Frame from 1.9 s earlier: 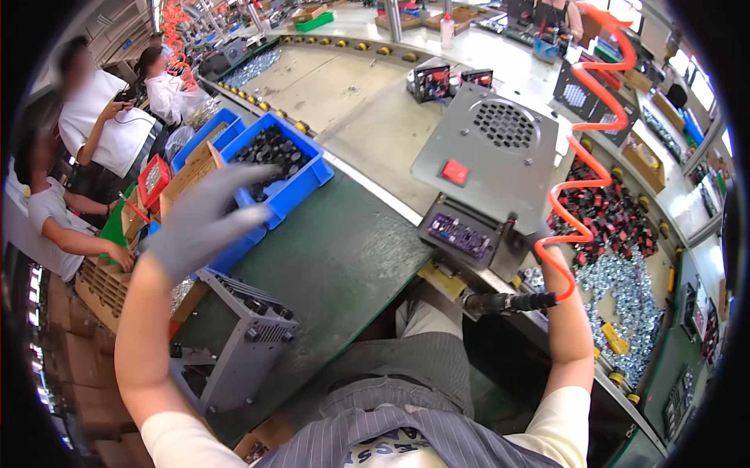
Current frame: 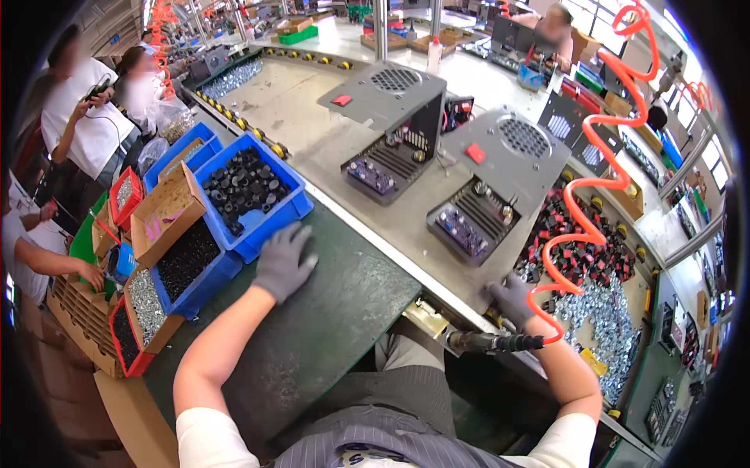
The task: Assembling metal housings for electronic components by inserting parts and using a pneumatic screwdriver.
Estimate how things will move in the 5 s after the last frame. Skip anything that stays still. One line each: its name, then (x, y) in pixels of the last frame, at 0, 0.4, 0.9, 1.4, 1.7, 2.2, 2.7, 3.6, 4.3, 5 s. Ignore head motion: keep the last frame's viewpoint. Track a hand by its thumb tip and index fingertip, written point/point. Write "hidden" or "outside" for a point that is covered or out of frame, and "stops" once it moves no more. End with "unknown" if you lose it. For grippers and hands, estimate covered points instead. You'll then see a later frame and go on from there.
gray conveyor pallet: (434, 199) (381, 163) (288, 91) stops
dark green conveyor pallet: (662, 374) (662, 374) (662, 374) (662, 374) (662, 374) (662, 374) (666, 373) (636, 338) (516, 256) (429, 187)
left hand: (316, 245)/(311, 220) (305, 265)/(302, 239) unknown
right hand: (492, 285)/(501, 288) (411, 233)/(422, 225) (482, 235)/(479, 226) (453, 253)/(454, 241) (435, 251)/(436, 242) (448, 252)/(449, 242) (641, 363)/(647, 369) (572, 339)/(582, 341) (593, 323)/(598, 328) (492, 234)/(506, 238)

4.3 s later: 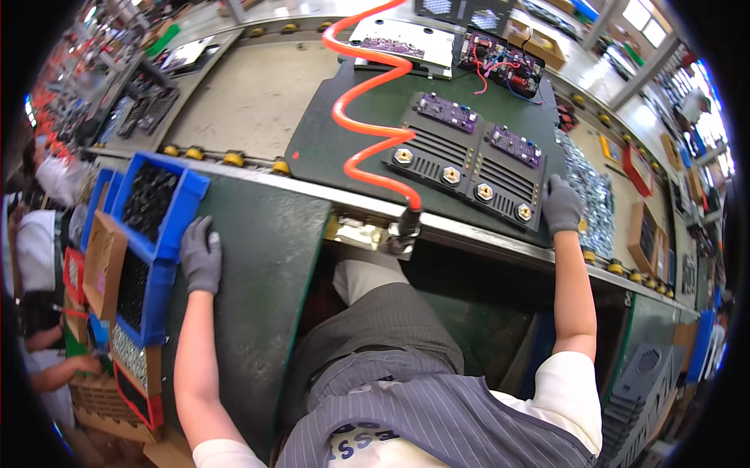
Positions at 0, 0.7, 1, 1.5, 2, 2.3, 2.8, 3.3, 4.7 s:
dark green conveyor pallet: (428, 140) (316, 109) (330, 105) (380, 115) (399, 123) (403, 132) (383, 126) stops
pink-sleeved metal strip: hidden hidden hidden hidden hidden (131, 211) (228, 240) (202, 225) hidden
pink-sleeved metal strip: hidden hidden hidden hidden hidden (147, 213) (252, 244) (236, 240) (236, 240)
left hand: (215, 235)/(208, 219) (230, 257)/(221, 241) (171, 282)/(163, 264) (112, 276)/(107, 283) (112, 267)/(111, 273) (147, 226)/(151, 219) (250, 269)/(230, 251) (203, 243)/(204, 243) (342, 105)/(342, 109)
right hand: (546, 181)/(555, 186) (392, 128)/(411, 127) (412, 129)/(429, 130) (476, 145)/(483, 147) (509, 157)/(517, 161) (529, 162)/(533, 157) (525, 143)/(512, 142) (456, 153)/(445, 147) (379, 140)/(366, 137)

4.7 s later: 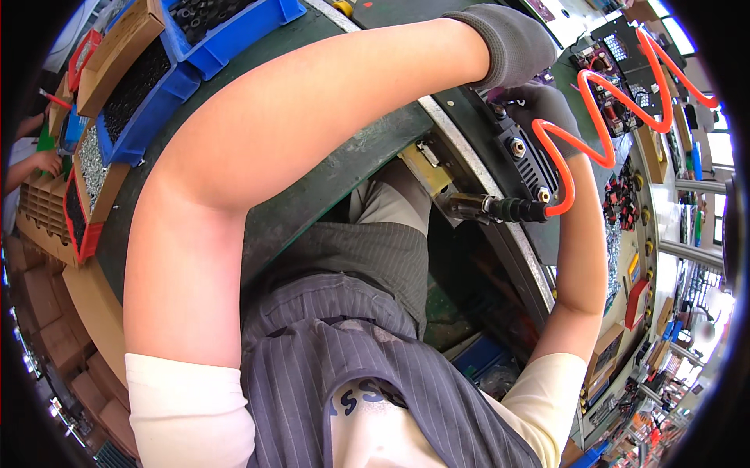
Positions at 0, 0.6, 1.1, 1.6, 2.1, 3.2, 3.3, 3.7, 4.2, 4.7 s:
dark green conveyor pallet: (516, 117) (516, 117) (516, 117) (516, 117) (516, 117) (516, 117) (516, 117) (516, 117) (516, 117) (541, 101)
pink-sleeved metal strip: (290, 90) (290, 90) (290, 90) (290, 90) (381, 69) hidden hidden hidden hidden (556, 69)
left hand: (532, 62)/(524, 62) (536, 67)/(543, 65) (516, 48)/(525, 26) (249, 111)/(240, 85) (360, 74)/(362, 70) (572, 189)/(573, 171) (573, 188)/(572, 170) (573, 190)/(571, 171) (574, 190)/(570, 174) (453, 148)/(470, 117)
right hand: (517, 110)/(505, 96) (512, 100)/(510, 92) (521, 97)/(530, 94) (510, 91)/(519, 105) (586, 196)/(580, 177) (549, 208)/(547, 192) (549, 206)/(548, 191) (548, 195)/(556, 190) (547, 193)/(551, 193) (550, 192)/(550, 181)

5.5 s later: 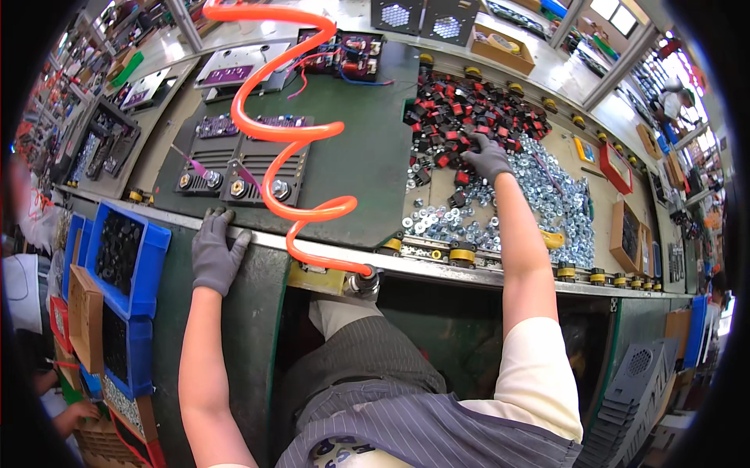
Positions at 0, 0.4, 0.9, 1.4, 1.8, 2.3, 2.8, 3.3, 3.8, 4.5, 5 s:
dark green conveyor pallet: (299, 146) (264, 184) stops
red and black rocker switches: hidden (475, 137) (410, 184) stops
gray vented sheet-metal panel: (642, 365) (642, 365) (642, 370) (642, 374) (647, 353) (645, 344) (614, 318) (311, 372) (214, 437) (221, 408) (220, 370)
gray vented sheet-metal panel: hidden hidden hidden hidden hidden hidden (595, 301) (167, 295) (255, 292) (239, 295) (225, 306)
left hand: (249, 234)/(230, 214) (280, 244)/(257, 215) (304, 260)/(288, 212) (274, 257)/(265, 204) (258, 254)/(252, 205) (259, 264)/(254, 211) (284, 262)/(269, 219) (268, 362)/(266, 346) (165, 466)/(152, 464) (298, 436)/(282, 416) (303, 398)/(284, 374)
right hand: (466, 156)/(476, 134) (473, 140)/(481, 129) (425, 204)/(448, 151) (654, 353)/(666, 354) (658, 338)/(666, 331) (643, 323)/(656, 321) (610, 333)/(627, 306) (471, 372)/(437, 320) (310, 246)/(281, 245) (271, 270)/(270, 245) (196, 265)/(191, 235)

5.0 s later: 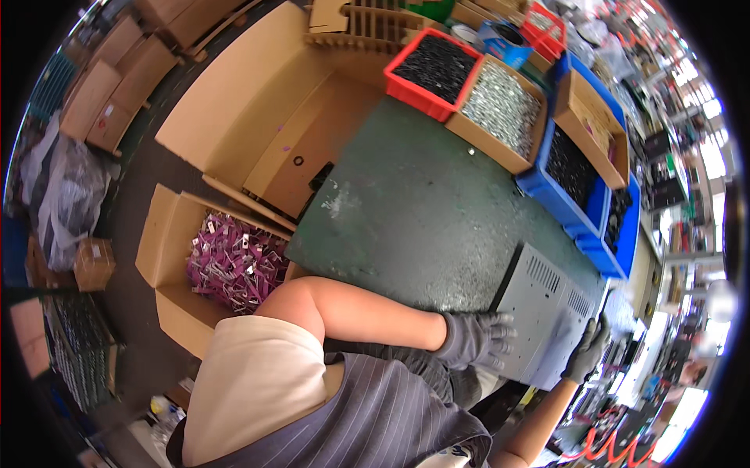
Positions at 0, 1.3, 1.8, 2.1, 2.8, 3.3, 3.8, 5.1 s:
handful of black rubber feet: hidden hidden hidden (597, 230) (622, 231) (555, 306) (558, 331) (570, 329)
left hand: (471, 368)/(503, 364) (460, 375)/(490, 367) (466, 371)/(492, 363) (465, 373)/(492, 362) (458, 375)/(491, 363) (496, 341)/(532, 306) (525, 333)/(573, 288) (507, 258)/(525, 237)
right hand: (595, 319)/(605, 313) (591, 242)/(588, 237) (597, 240)/(607, 232) (583, 244)/(595, 227) (615, 230)/(616, 226) (539, 303)/(544, 295) (529, 340)/(567, 315) (586, 322)/(584, 307)

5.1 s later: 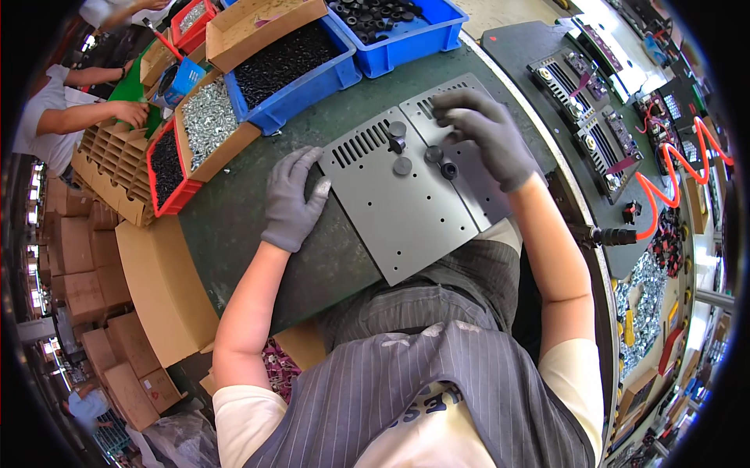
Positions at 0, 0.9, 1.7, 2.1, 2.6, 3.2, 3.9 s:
pneumatic screwdriver: (604, 236) (604, 236) (604, 236) (604, 236) (604, 236) (587, 247) (590, 255)
handful of silver screws: hidden hidden hidden hidden hidden (224, 129) (199, 123)
left hand: (331, 181)/(320, 151) (412, 181)/(407, 159) (370, 165)/(369, 148) (390, 145)/(386, 121) (245, 129)/(238, 109) (227, 114)/(233, 111) (186, 110)/(191, 104)
right hand: (461, 112)/(444, 104) (494, 169)/(494, 154) (439, 126)/(440, 117) (474, 128)/(474, 119) (545, 256)/(537, 256) (570, 245)/(578, 225) (565, 238)/(578, 218)

